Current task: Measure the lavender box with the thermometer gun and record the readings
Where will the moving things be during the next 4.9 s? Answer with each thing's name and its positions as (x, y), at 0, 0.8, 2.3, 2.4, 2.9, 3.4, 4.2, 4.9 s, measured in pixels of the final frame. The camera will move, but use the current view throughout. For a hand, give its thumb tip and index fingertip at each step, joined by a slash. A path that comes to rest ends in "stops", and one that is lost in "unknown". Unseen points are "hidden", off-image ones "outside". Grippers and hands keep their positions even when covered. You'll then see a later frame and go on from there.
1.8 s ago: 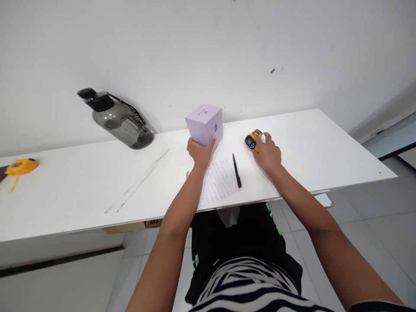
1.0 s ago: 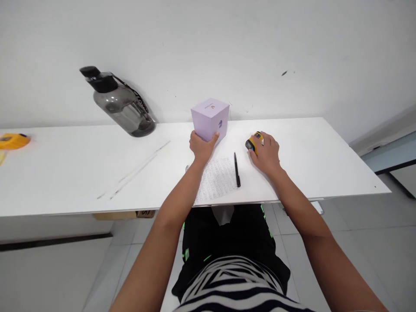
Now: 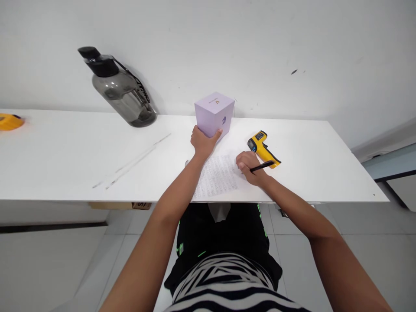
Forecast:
yellow thermometer gun: (262, 148) (262, 148) (262, 148) (262, 148) (262, 148) (262, 148) (259, 144) (256, 139)
black pen: (260, 166) (254, 162) (254, 162) (254, 162) (253, 163) (264, 163) (231, 170) (231, 170)
right hand: (238, 162)/(240, 170) (228, 167)/(241, 173) (228, 165)/(244, 171) (228, 165)/(244, 171) (228, 165)/(244, 171) (231, 160)/(239, 168) (253, 148)/(261, 138) (248, 149)/(257, 133)

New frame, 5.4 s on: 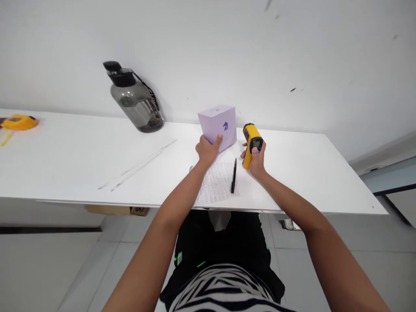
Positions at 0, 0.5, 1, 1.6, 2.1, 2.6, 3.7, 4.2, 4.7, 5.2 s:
lavender box: (218, 127) (224, 129) (229, 130) (231, 130) stops
yellow thermometer gun: (252, 142) (250, 149) (251, 148) (250, 148) (250, 149) (251, 149) (251, 148) (250, 148) (253, 147) (261, 144)
left hand: (221, 134)/(211, 137) (225, 138)/(214, 138) (230, 141)/(217, 138) (233, 143)/(220, 140) (233, 142)/(220, 139) (234, 143)/(220, 138) (234, 143)/(222, 140) (234, 143)/(222, 140) (235, 143)/(222, 139) (233, 142)/(219, 137)
right hand: (255, 146)/(252, 138) (265, 144)/(242, 148) (267, 141)/(243, 150) (264, 143)/(244, 150) (262, 143)/(244, 151) (266, 144)/(245, 149) (266, 145)/(246, 148) (266, 144)/(247, 146) (268, 145)/(249, 141) (277, 140)/(256, 136)

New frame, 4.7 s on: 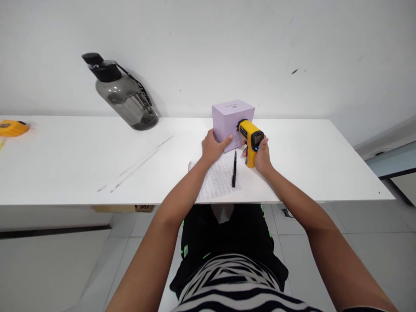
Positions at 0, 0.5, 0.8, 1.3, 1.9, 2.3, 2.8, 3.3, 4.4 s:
lavender box: (232, 122) (230, 121) (230, 121) (223, 119) (223, 119) (223, 118) (224, 118) (224, 117) (227, 116)
yellow thermometer gun: (251, 139) (260, 135) (262, 133) (253, 137) (252, 140) (257, 144) stops
black pen: (234, 170) (234, 170) (234, 170) (234, 170) (234, 170) (232, 171) (247, 136) (270, 172) (257, 165)
right hand: (267, 135)/(247, 133) (277, 130)/(254, 127) (267, 128)/(263, 122) (243, 143)/(257, 125) (245, 146)/(250, 136) (236, 160)/(228, 164) (251, 149)/(241, 141) (248, 161)/(257, 166) (233, 166)/(249, 177)

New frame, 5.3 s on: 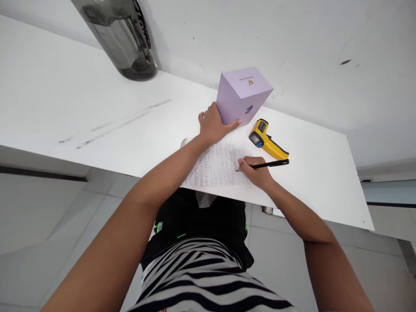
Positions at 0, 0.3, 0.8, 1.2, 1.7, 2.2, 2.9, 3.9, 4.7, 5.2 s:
yellow thermometer gun: (266, 141) (266, 141) (266, 141) (266, 141) (266, 141) (266, 141) (266, 141) (266, 141) (261, 138) (277, 134)
black pen: (265, 166) (264, 166) (264, 163) (267, 166) (265, 164) (266, 165) (266, 163) (247, 166) (221, 163) (221, 163)
left hand: (240, 122)/(225, 101) (240, 122)/(225, 103) (240, 122)/(225, 102) (241, 122)/(225, 102) (241, 122)/(225, 102) (239, 122)/(224, 102) (240, 121)/(224, 103) (241, 121)/(223, 106) (238, 121)/(222, 110) (237, 114)/(220, 108)
right hand: (235, 159)/(247, 173) (233, 160)/(246, 175) (233, 160)/(246, 174) (235, 157)/(244, 174) (235, 158)/(246, 173) (234, 158)/(247, 174) (235, 157)/(247, 173) (244, 156)/(235, 148) (257, 148)/(263, 143) (282, 131)/(266, 140)

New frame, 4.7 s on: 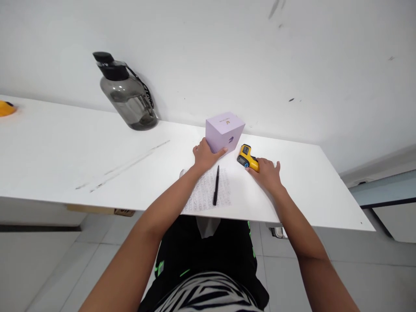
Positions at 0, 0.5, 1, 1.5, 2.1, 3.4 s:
lavender box: (225, 132) (223, 134) (223, 135) (226, 139) (229, 139) (231, 139)
yellow thermometer gun: (249, 159) (257, 155) (249, 155) (248, 155) (249, 156) (248, 158)
right hand: (248, 168)/(253, 163) (259, 152)/(251, 160) (254, 156)/(244, 160) (254, 161)/(245, 158) (255, 162)/(245, 157) (252, 166)/(243, 163)

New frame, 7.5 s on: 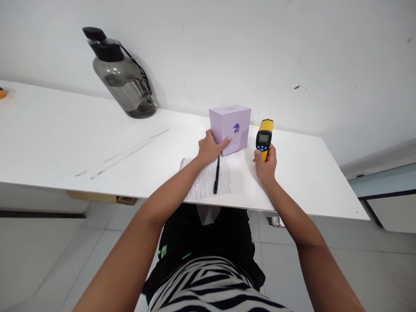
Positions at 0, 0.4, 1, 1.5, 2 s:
lavender box: (230, 128) (234, 128) (233, 126) (226, 121) (227, 121)
yellow thermometer gun: (265, 140) (264, 138) (260, 144) (258, 146) (261, 151)
right hand: (254, 148)/(258, 140) (255, 146)/(264, 140) (255, 151)/(262, 144) (254, 154)/(260, 147) (237, 163)/(225, 157)

